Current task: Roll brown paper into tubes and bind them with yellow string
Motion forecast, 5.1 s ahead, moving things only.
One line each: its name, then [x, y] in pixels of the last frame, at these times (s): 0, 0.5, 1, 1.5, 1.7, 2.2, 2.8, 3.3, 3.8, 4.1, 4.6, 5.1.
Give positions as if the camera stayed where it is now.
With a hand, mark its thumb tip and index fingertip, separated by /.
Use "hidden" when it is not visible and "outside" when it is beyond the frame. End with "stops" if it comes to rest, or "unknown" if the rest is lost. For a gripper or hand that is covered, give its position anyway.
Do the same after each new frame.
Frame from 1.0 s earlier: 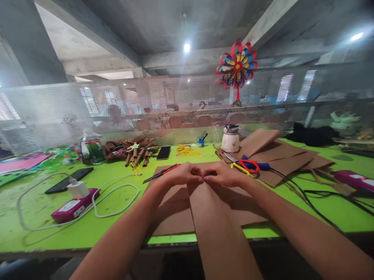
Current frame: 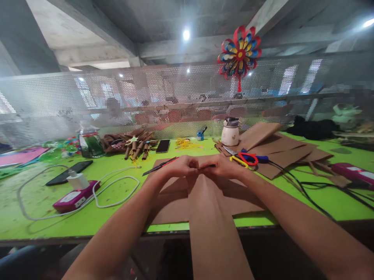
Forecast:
long brown paper strip: [212, 220] [221, 218] [208, 217] [208, 216] [208, 216] [209, 217] [212, 215] [210, 215] [211, 217] [215, 218] stops
right hand: [204, 171]/[198, 172] [203, 168]/[195, 169] [206, 170]/[200, 168] [204, 168]/[213, 173] [205, 169]/[212, 174] [207, 172]/[205, 174] [209, 170]/[211, 174] [206, 169]/[210, 175] [204, 169]/[212, 175] [206, 170]/[208, 174] [206, 168]/[213, 173] [209, 169]/[217, 174]

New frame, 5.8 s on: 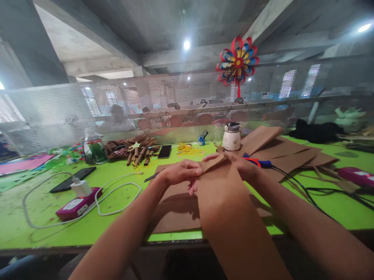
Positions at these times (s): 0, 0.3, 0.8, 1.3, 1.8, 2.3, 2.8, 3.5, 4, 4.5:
long brown paper strip: [229, 210] [212, 215] [212, 221] [210, 216] [223, 219] [218, 219] [216, 215] [213, 211] [208, 215] [210, 217]
left hand: [203, 172]/[197, 180] [211, 184]/[212, 188] [206, 177]/[205, 179] [201, 175]/[199, 178] [203, 172]/[206, 176] [205, 175]/[206, 179] [203, 174]/[203, 177] stops
right hand: [216, 170]/[204, 161] [216, 171]/[212, 174] [207, 174]/[213, 180] [210, 173]/[203, 171] [208, 171]/[202, 171] [209, 176]/[200, 168] [207, 171]/[207, 173] [207, 170]/[206, 172] [207, 171]/[204, 172] [207, 170]/[211, 176]

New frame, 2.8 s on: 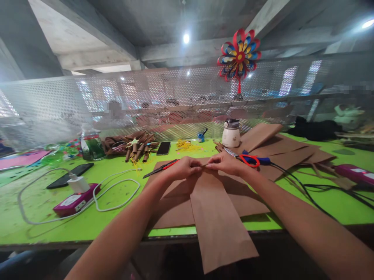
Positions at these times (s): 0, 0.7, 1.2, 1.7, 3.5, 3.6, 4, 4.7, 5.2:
long brown paper strip: [215, 212] [212, 208] [207, 211] [209, 213] [208, 217] [207, 218] [208, 214] [208, 218] [211, 218]
left hand: [202, 170]/[202, 174] [200, 169]/[203, 170] [202, 169]/[202, 172] [202, 169]/[203, 171] [197, 157]/[203, 169] [201, 165]/[204, 172] [200, 172]/[198, 171] stops
right hand: [207, 168]/[206, 170] [206, 166]/[205, 169] [206, 168]/[204, 169] [206, 167]/[210, 173] [204, 172]/[203, 176] [205, 173]/[203, 177] [209, 170]/[206, 170] [207, 172]/[203, 172] [205, 175]/[199, 171]

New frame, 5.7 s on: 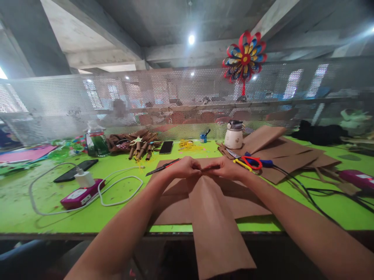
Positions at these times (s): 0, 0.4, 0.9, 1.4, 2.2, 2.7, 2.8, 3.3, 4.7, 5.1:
long brown paper strip: [214, 215] [218, 217] [221, 214] [213, 215] [210, 215] [208, 216] [207, 216] [209, 216] [198, 218] [222, 209]
left hand: [199, 174]/[199, 176] [201, 170]/[200, 176] [203, 171]/[205, 175] [205, 172]/[203, 178] [206, 173]/[205, 176] [206, 175]/[207, 177] [206, 175]/[207, 177] [204, 176]/[203, 178] [195, 179]/[197, 179] [205, 169]/[206, 172]
right hand: [207, 173]/[202, 172] [206, 171]/[199, 170] [207, 170]/[200, 169] [208, 169]/[209, 175] [209, 173]/[215, 179] [210, 175]/[216, 180] [210, 175]/[215, 181] [208, 174]/[212, 179] [211, 178]/[216, 185] [214, 158]/[208, 160]

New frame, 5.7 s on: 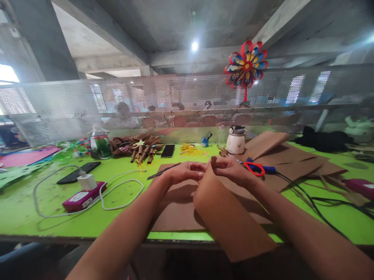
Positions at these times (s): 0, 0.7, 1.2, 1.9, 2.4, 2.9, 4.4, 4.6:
long brown paper strip: [222, 208] [221, 196] [214, 214] [214, 214] [220, 217] [216, 217] [217, 210] [214, 210]
left hand: [203, 176]/[207, 173] [202, 172]/[203, 168] [200, 178]/[200, 175] [205, 173]/[207, 180] [207, 178]/[211, 179] [208, 180]/[208, 183] [206, 176]/[205, 178] [207, 176]/[205, 178]

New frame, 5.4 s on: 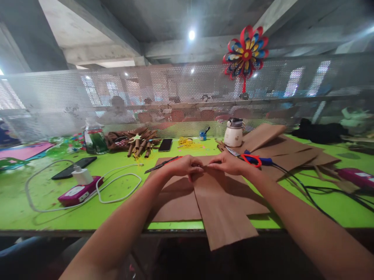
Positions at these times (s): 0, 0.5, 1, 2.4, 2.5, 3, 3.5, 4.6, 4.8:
long brown paper strip: [219, 202] [216, 202] [226, 202] [220, 188] [221, 198] [209, 209] [211, 207] stops
left hand: [205, 172]/[201, 176] [201, 170]/[197, 175] [205, 165]/[209, 168] [206, 172]/[204, 174] [205, 174]/[204, 174] [200, 179]/[199, 180] [193, 179]/[197, 179] [200, 183]/[202, 182] [200, 183]/[201, 181]
right hand: [209, 168]/[209, 172] [212, 162]/[217, 168] [217, 156]/[210, 154] unknown

